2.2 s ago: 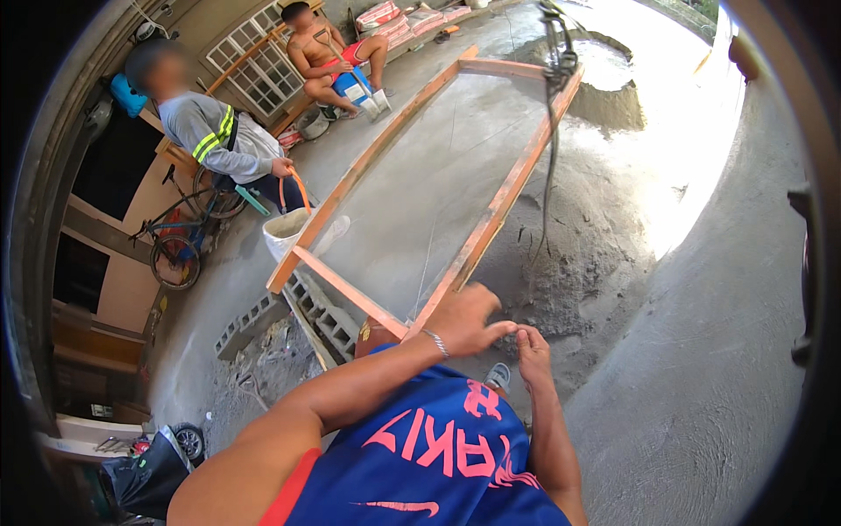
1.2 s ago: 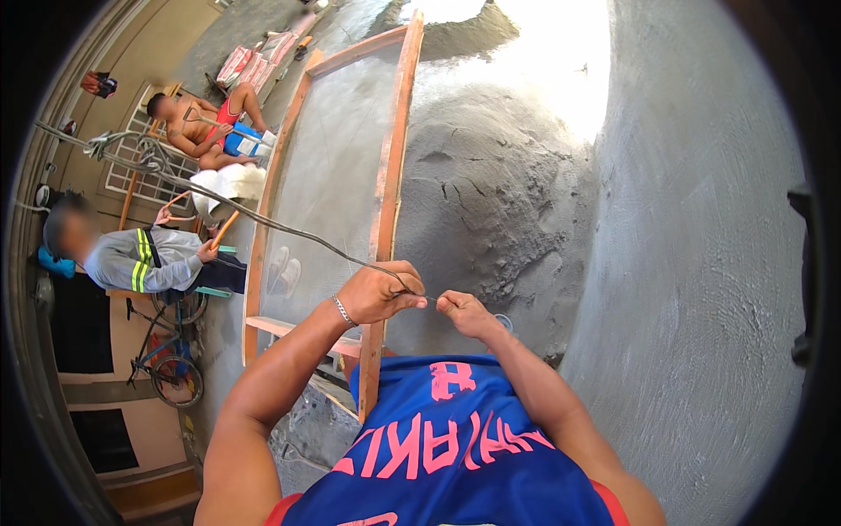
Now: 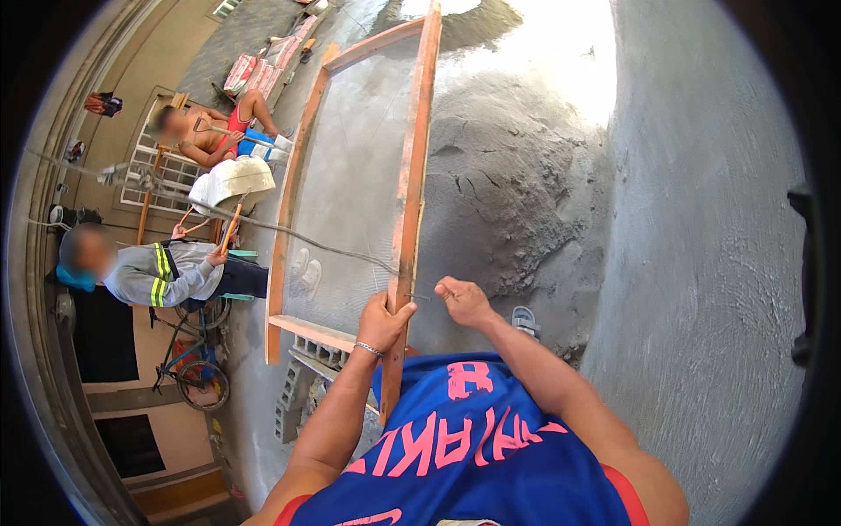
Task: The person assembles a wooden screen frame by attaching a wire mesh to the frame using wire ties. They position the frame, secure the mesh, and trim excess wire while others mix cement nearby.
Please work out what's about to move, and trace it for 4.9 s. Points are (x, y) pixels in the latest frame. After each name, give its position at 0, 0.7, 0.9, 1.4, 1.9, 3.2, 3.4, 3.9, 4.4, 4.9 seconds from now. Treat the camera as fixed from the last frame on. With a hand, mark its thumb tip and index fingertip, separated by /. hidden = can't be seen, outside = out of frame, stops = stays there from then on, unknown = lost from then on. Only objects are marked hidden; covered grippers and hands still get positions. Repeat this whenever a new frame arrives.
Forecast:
wooden sieve frame with mesh: (355, 184) (339, 189) (338, 187) (343, 182) (350, 194) (331, 206) (334, 204) (334, 207) (330, 202) (322, 197)
dark doubled suspension wire: (309, 241) (321, 243) (336, 219) (390, 187) (365, 194) (417, 154) (399, 171) (408, 164) (402, 161) (411, 195)
left hand: (413, 305)/(397, 303) (417, 304)/(406, 306) (419, 300)/(409, 301) (416, 303)/(406, 301) (410, 324)/(403, 319) (406, 307)/(402, 311) (401, 308)/(400, 309) (400, 315)/(391, 299) (403, 309)/(393, 300) (398, 300)/(391, 298)
right hand: (436, 287)/(441, 290) (425, 300)/(428, 303) (426, 296)/(427, 299) (424, 300)/(426, 302) (422, 317)/(426, 327) (415, 323)/(419, 332) (408, 336)/(417, 344) (412, 321)/(421, 313) (414, 314)/(422, 310) (411, 324)/(417, 322)

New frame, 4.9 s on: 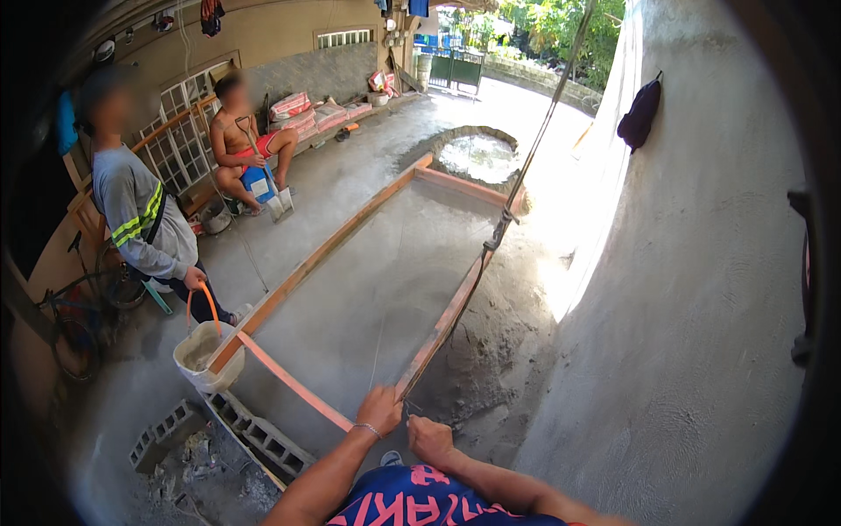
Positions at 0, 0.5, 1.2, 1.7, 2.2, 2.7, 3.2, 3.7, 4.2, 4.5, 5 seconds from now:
wooden sieve frame with mesh: (374, 283) (379, 290) (377, 286) (375, 284) (383, 280) (389, 282) (398, 296) (402, 294) (397, 296) (396, 299) (394, 302)
dark doubled suspension wire: (453, 322) (418, 304) (420, 298) (428, 311) (440, 301) (434, 304) (408, 303) (346, 327) (289, 360) (313, 339) (321, 343)
left hand: (399, 400)/(392, 396) (396, 406)/(389, 401) (403, 405)/(395, 398) (410, 402)/(396, 399) stops
right hand: (409, 424)/(412, 424) (403, 415)/(395, 418) (398, 417)/(391, 424) (398, 424)/(396, 431) (401, 425)/(403, 427) (402, 437)/(404, 422) (412, 427)/(411, 417) (422, 393)/(422, 395) (408, 417)/(405, 421) (400, 435)/(400, 440) (425, 398)/(426, 407)

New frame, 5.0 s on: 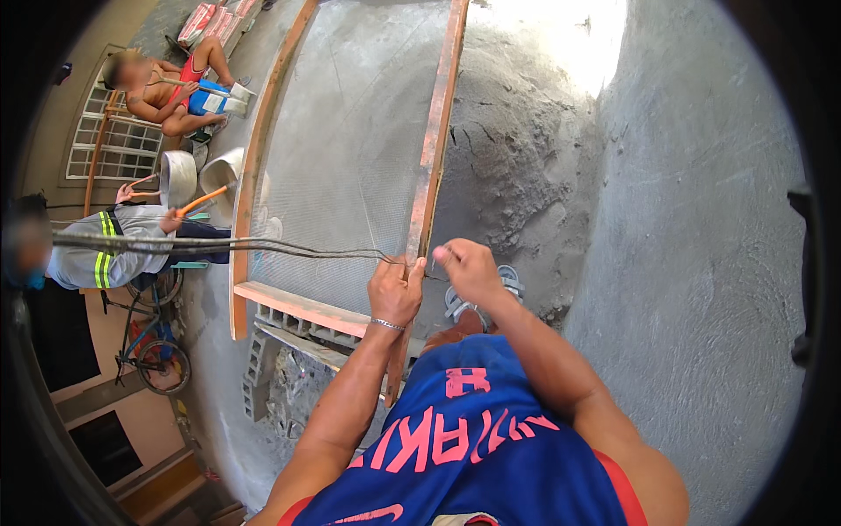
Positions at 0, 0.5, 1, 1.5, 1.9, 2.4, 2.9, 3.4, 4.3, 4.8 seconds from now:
wooden sieve frame with mesh: (347, 147) (345, 147) (344, 146) (342, 154) (336, 143) (313, 138) (320, 168) stops
dark doubled suspension wire: (282, 247) (282, 246) (293, 222) (293, 219) (282, 219) (379, 145) (445, 114) (475, 99) (443, 95) (437, 101)
left hand: (422, 261)/(415, 259) (418, 260)/(409, 261) (418, 257)/(407, 264) (415, 259)/(408, 260) (411, 258)/(398, 268) (416, 261)/(405, 268) (425, 260)/(416, 264) (434, 255)/(424, 259) (425, 248)/(415, 250) (421, 255)/(411, 260)
right hand: (437, 254)/(445, 262) (426, 291)/(424, 303) (425, 307)/(440, 280) (442, 256)/(437, 269) (440, 292)/(448, 271) (435, 284)/(439, 279) (449, 266)/(444, 284) (447, 300)/(456, 277) (435, 281)/(452, 270) (432, 271)/(452, 274)

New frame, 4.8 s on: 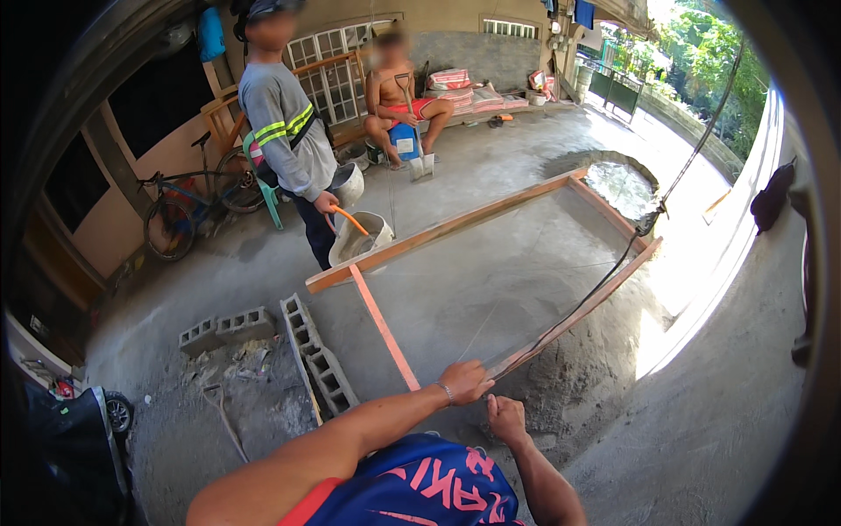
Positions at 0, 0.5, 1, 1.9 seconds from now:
dark doubled suspension wire: (578, 309) (564, 298) (564, 300) (511, 287)
left hand: (491, 383)/(478, 382) (488, 383)/(474, 380) (486, 389)/(473, 378) (478, 375)/(464, 372)

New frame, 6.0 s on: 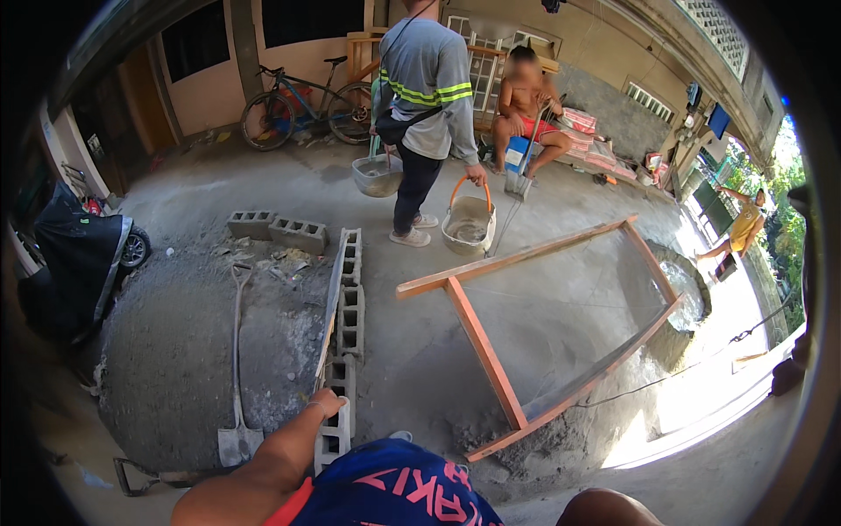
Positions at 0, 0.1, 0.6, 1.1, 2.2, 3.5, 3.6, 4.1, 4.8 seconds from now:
left hand: (345, 402)/(331, 410) (343, 399)/(331, 408) (344, 398)/(331, 397) (361, 404)/(347, 401) (355, 403)/(348, 405) (350, 398)/(345, 401) (349, 399)/(344, 401) (352, 397)/(344, 401) (353, 407)/(344, 412)

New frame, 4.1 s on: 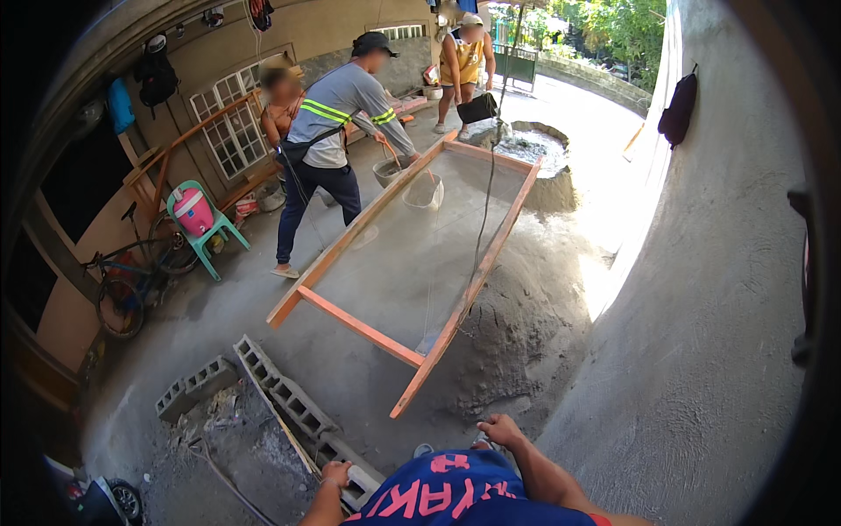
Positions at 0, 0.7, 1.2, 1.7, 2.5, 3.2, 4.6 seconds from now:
left hand: (350, 461)/(349, 468) (358, 467)/(358, 476) (363, 464)/(361, 472) (352, 466)/(350, 471) (365, 463)/(362, 467) (415, 452)/(407, 462) (580, 195)/(572, 197)
right hand: (477, 426)/(484, 429) (510, 437)/(517, 441) (517, 429)/(523, 436) (504, 424)/(511, 429) (507, 433)/(515, 441) (556, 385)/(562, 393) (631, 213)/(633, 217)

